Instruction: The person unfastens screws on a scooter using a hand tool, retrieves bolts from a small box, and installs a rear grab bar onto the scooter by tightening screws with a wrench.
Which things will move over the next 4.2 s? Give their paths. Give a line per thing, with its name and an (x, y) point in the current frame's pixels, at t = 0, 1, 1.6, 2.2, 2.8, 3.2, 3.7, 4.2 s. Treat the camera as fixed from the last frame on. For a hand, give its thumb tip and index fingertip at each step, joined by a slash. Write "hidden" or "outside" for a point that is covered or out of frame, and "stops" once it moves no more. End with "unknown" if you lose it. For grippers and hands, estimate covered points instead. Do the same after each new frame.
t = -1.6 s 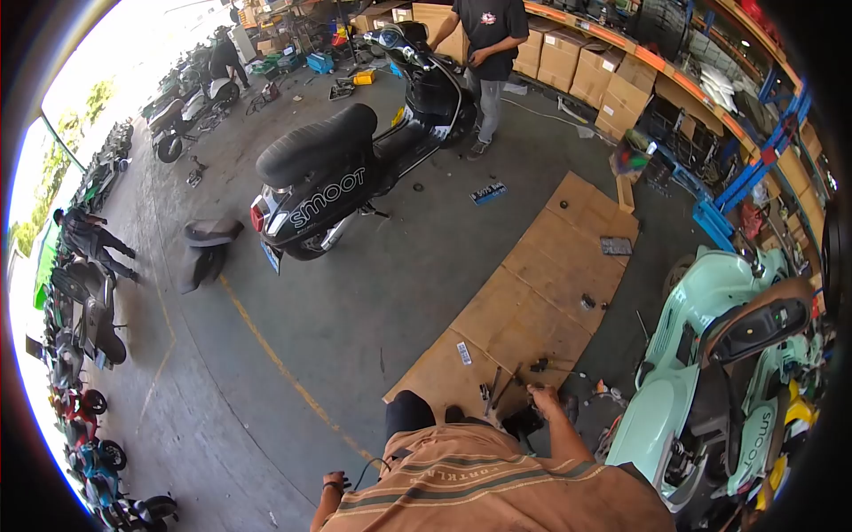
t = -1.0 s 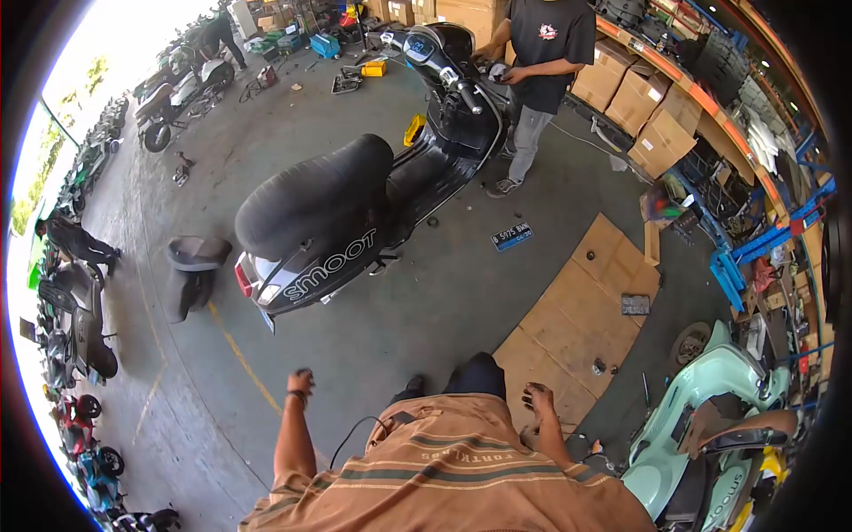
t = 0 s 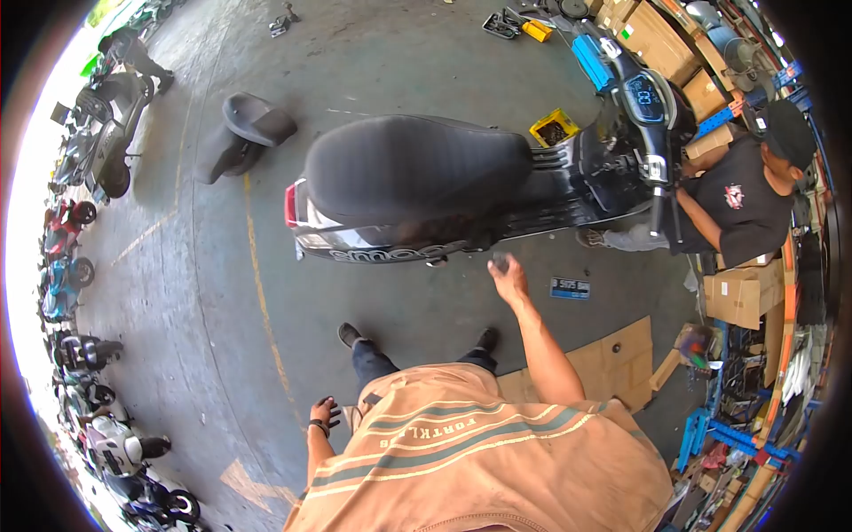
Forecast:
long metal hex wrench: hidden hidden hidden hidden (422, 70) (253, 98) (159, 317) (201, 501)
small dark handheld piece: (501, 262) (409, 155) (449, 111) (433, 97) (414, 81) (244, 111) (148, 323) (185, 498)
left hand: (331, 399)/(332, 397) (179, 207)/(181, 213) (349, 14)/(351, 19) (329, 74)/(320, 80) (335, 48)/(336, 50) (248, 99)/(252, 106) (159, 310)/(169, 310) (205, 500)/(210, 500)
right hand: (490, 265)/(498, 258) (404, 143)/(427, 151) (447, 107)/(450, 112) (499, 143)/(497, 151) (414, 74)/(414, 86) (243, 103)/(246, 108) (149, 321)/(152, 324) (190, 498)/(191, 501)

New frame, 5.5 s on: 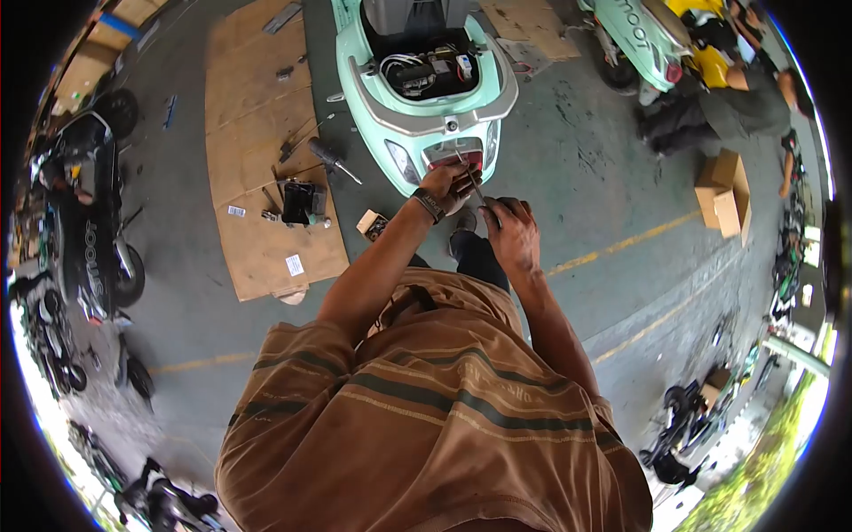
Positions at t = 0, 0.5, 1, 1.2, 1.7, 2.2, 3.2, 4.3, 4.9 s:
long metal hex wrench: (474, 184) (476, 143) (464, 136) (465, 134) (465, 132) (464, 133) (465, 136) (473, 144) (467, 135)
small dark handheld piece: (499, 210) (501, 145) (491, 137) (492, 124) (486, 130) (482, 138) (483, 158) (485, 159) (480, 145)
left hand: (463, 164)/(469, 162) (463, 135)/(465, 134) stops
right hand: (486, 213)/(490, 202) (491, 154)/(489, 143) (482, 147)/(476, 138) (482, 140)/(479, 133) (477, 134)/(478, 130) (466, 131)/(481, 138) (471, 138)/(484, 158) (478, 153)/(496, 159) (470, 140)/(488, 150)

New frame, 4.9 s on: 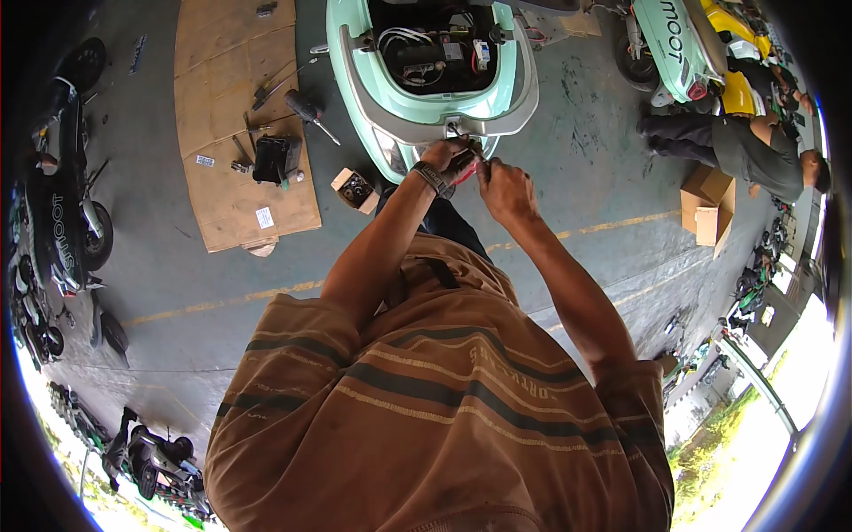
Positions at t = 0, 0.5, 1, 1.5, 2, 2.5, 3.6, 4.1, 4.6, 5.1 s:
small dark handheld piece: (486, 174) (487, 194) (476, 186) (482, 191) (481, 196) (468, 190) (465, 194) (471, 191) (477, 188) hidden
left hand: (464, 142)/(469, 142) (463, 140)/(467, 140) (461, 146)/(466, 146) (464, 141)/(468, 141) (443, 151)/(449, 116) (461, 150)/(469, 159) (469, 146)/(474, 151) stops
right hand: (476, 169)/(493, 179) (481, 187)/(505, 196) (472, 172)/(462, 189) (493, 169)/(483, 180) (479, 188)/(500, 195) (484, 169)/(465, 186) (476, 171)/(481, 188) (471, 179)/(490, 168) (499, 170)/(486, 185) (505, 181)/(507, 171)

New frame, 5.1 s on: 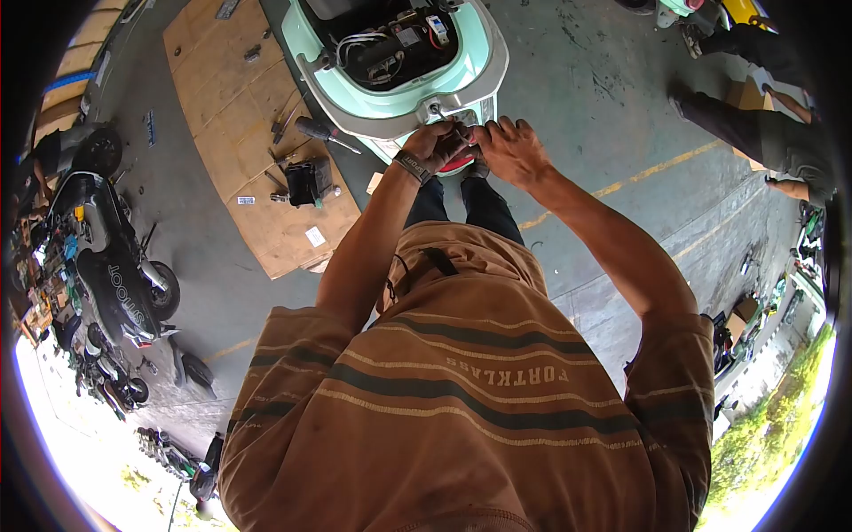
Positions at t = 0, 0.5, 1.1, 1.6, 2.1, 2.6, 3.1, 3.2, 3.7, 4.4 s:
long metal hex wrench: (458, 129) (452, 137) (456, 137) (512, 202) (473, 254) (456, 5) outside outside outside hidden
small dark handheld piece: hidden hidden hidden (525, 244) (493, 261) (518, 13) hidden hidden hidden hidden
left hand: (450, 122)/(455, 123) (433, 124)/(431, 117) (425, 133)/(414, 113) (422, 132)/(408, 105) (472, 232)/(474, 228) (478, 21)/(453, 20) (451, 1)/(433, 6) (448, 1)/(436, 8) outside (446, 4)/(424, 10)
right hand: (490, 148)/(488, 137) (473, 139)/(451, 157) (462, 140)/(449, 165) (532, 233)/(518, 244) (492, 279)/(497, 268) (511, 15)/(511, 10) outside outside outside outside

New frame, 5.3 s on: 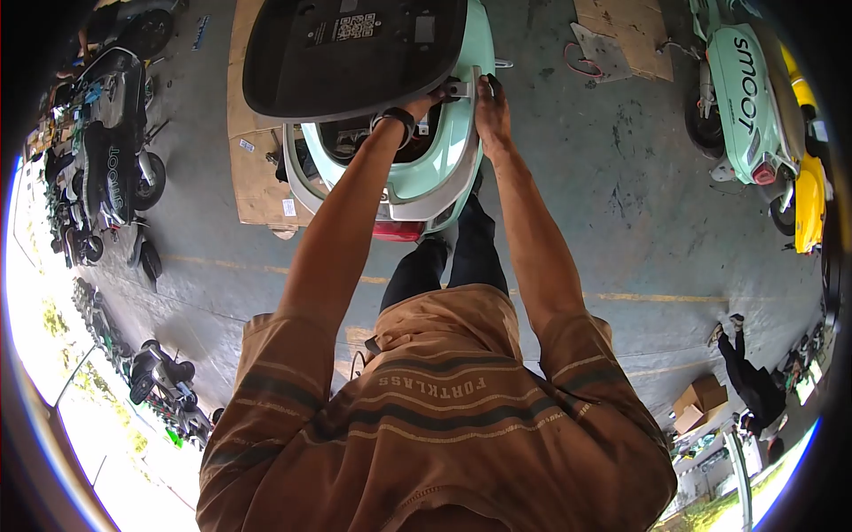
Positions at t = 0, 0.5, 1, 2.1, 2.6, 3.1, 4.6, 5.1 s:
long metal hex wrench: hidden (294, 155) (268, 252) (349, 264) (353, 260) (349, 261) stops
left hand: (449, 95)/(423, 80) (310, 161)/(308, 158) (280, 263)/(281, 257) (351, 263)/(357, 261) (354, 260)/(360, 258) (350, 260)/(356, 258) stops
right hand: (482, 81)/(492, 77) (454, 95)/(448, 78) (444, 92)/(446, 63) (376, 212)/(379, 207) (377, 208)/(380, 204) (376, 208)/(376, 204) (376, 209)/(382, 202) (375, 214)/(382, 202)

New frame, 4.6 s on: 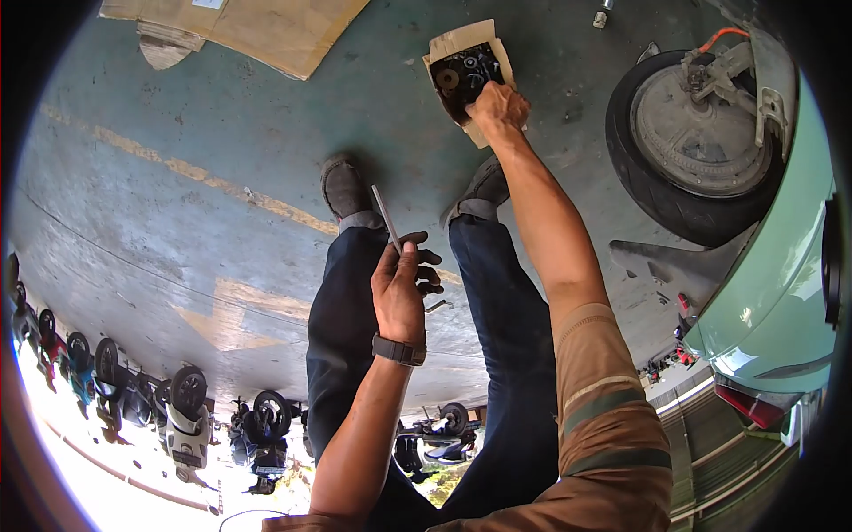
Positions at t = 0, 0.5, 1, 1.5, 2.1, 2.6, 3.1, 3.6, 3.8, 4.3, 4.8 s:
long metal hex wrench: (394, 234) (391, 231) (389, 228) (385, 228) (386, 226) (391, 225) (391, 225) (395, 225) (394, 225) (403, 263) hidden
small cardboard box of bolts: (469, 80) (471, 81) (471, 76) (475, 85) (475, 82) (475, 82) (475, 81) (475, 84) (473, 83) (486, 91) (486, 91)
small dark handheld piece: hidden (510, 122) hidden hidden hidden hidden hidden hidden hidden (503, 226) hidden
left hand: (408, 243)/(424, 238) (406, 240)/(423, 234) (406, 237)/(422, 233) (400, 237)/(417, 232) (403, 235)/(419, 231) (405, 235)/(420, 229) (409, 235)/(424, 230) (410, 235)/(426, 231) (410, 236)/(426, 231) (438, 279)/(448, 275) unknown
right hand: (470, 108)/(491, 102) (493, 129)/(524, 115) (458, 102)/(467, 79) (488, 121)/(490, 92) (480, 110)/(485, 94) (478, 107)/(483, 90) (467, 93)/(474, 80) (468, 88)/(481, 80) (464, 68)/(481, 56) (485, 214)/(501, 211) unknown

